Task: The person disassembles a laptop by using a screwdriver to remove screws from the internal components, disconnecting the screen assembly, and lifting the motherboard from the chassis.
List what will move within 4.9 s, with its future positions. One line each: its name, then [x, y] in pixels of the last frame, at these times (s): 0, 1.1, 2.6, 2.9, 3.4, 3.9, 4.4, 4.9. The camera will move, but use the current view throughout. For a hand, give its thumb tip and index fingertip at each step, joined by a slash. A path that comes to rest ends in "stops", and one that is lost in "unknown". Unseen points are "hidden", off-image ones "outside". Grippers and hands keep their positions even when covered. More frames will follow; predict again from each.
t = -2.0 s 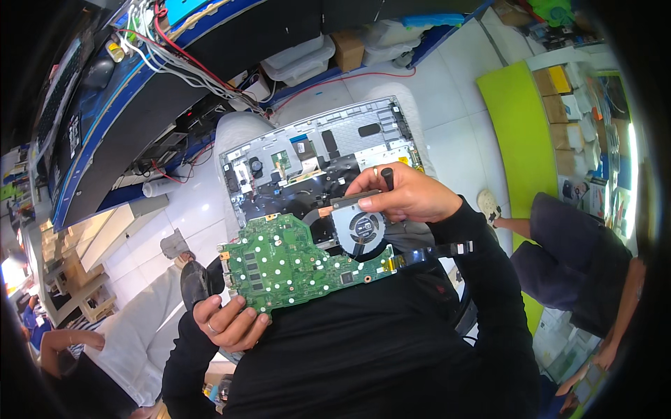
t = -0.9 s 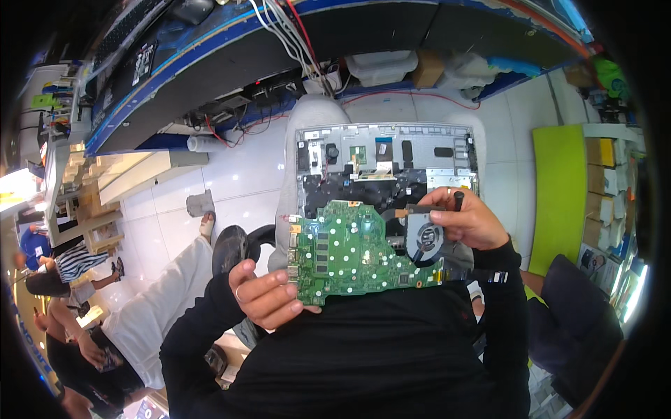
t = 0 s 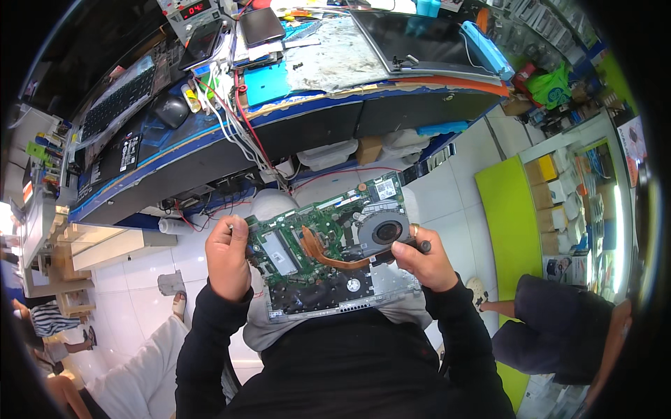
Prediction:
green motherboard with cooling fan: [323, 239] [58, 139] [121, 80] [119, 82] [114, 86] hidden hidden hidden
black and purple screwdriver: [419, 247] [145, 118] [188, 59] [205, 59] [250, 64] hidden hidden hidden
silver laptop chassis: [341, 285] [349, 259] [340, 257] [343, 258] [337, 259] stops
left hand: [237, 219]/[248, 228] [317, 231]/[302, 218] [313, 233]/[293, 219] [307, 234]/[293, 221] [285, 225]/[286, 216] [272, 221]/[274, 213] [264, 220]/[264, 214] [244, 244]/[242, 235]
right hand: [394, 245]/[385, 245] [114, 73]/[117, 84] [164, 41]/[165, 45] [147, 47]/[146, 54] [244, 69]/[248, 57] [177, 81]/[182, 76] [191, 89]/[190, 82] [403, 226]/[403, 217]

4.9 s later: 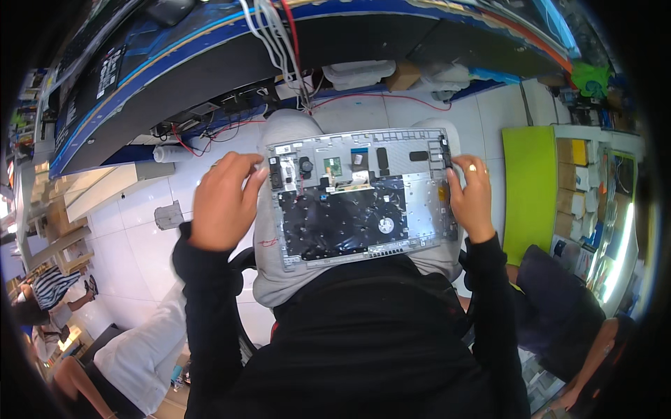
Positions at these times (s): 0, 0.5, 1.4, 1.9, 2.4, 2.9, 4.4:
silver laptop chassis: [363, 196] [363, 194] [365, 194] [373, 194] [373, 194] [374, 194] [379, 194]
left hand: [260, 175]/[258, 163] [432, 367]/[454, 347] [272, 183]/[267, 169] [281, 186]/[279, 174] [281, 186]/[278, 173] [280, 185]/[279, 173] [267, 171]/[265, 165]
right hand: [451, 170]/[453, 159] [451, 191]/[452, 179] [460, 190]/[458, 182] [455, 195]/[455, 185] [455, 198]/[455, 186] [456, 200]/[456, 188] [461, 196]/[458, 189]

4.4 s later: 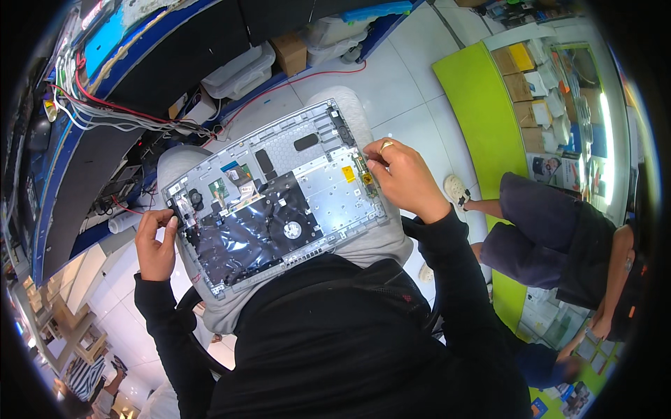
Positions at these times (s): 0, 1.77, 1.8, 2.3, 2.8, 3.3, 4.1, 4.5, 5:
black and purple screwdriver: hidden hidden hidden hidden hidden hidden [419, 136] [416, 188] [412, 197]
left hand: [173, 220]/[170, 215] [231, 217]/[215, 194] [232, 218]/[216, 195] [238, 219]/[222, 194] [239, 218]/[222, 195] [238, 219]/[223, 194] [225, 224]/[212, 198] [266, 249]/[265, 224] [284, 249]/[286, 227]
right hand: [374, 162]/[370, 154] [316, 124]/[318, 112] [299, 117]/[299, 106] [74, 81]/[78, 75] [62, 82]/[63, 74] unknown

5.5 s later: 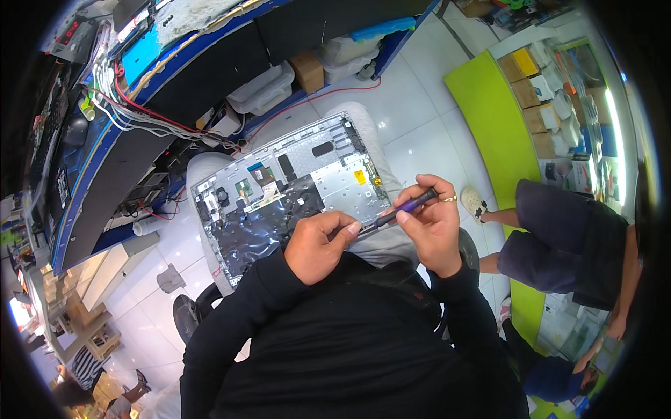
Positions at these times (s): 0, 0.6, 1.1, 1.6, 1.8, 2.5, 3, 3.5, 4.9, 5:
black and purple screwdriver: [401, 211] [412, 202] [373, 220] [395, 199] [419, 192] [409, 191] [352, 273] [370, 240] [384, 250] [389, 260]
small dark metal bracket: hidden [355, 232] [348, 222] [325, 219] [123, 135] hidden hidden hidden hidden hidden
left hand: [355, 229]/[356, 230] [343, 229]/[341, 233] [339, 224]/[337, 226] [307, 220]/[305, 219] [125, 151]/[125, 155] [101, 74]/[92, 84] [330, 246]/[341, 249] [327, 243]/[336, 256] [349, 266]/[345, 268] [355, 275]/[347, 271]
right hand: [401, 215]/[418, 176] [411, 205]/[427, 164] [359, 229]/[364, 219] [380, 203]/[384, 202] [404, 189]/[407, 192] [397, 189]/[399, 188] [349, 268]/[337, 255] [354, 251]/[351, 236] [407, 239]/[417, 227] [406, 255]/[419, 242]

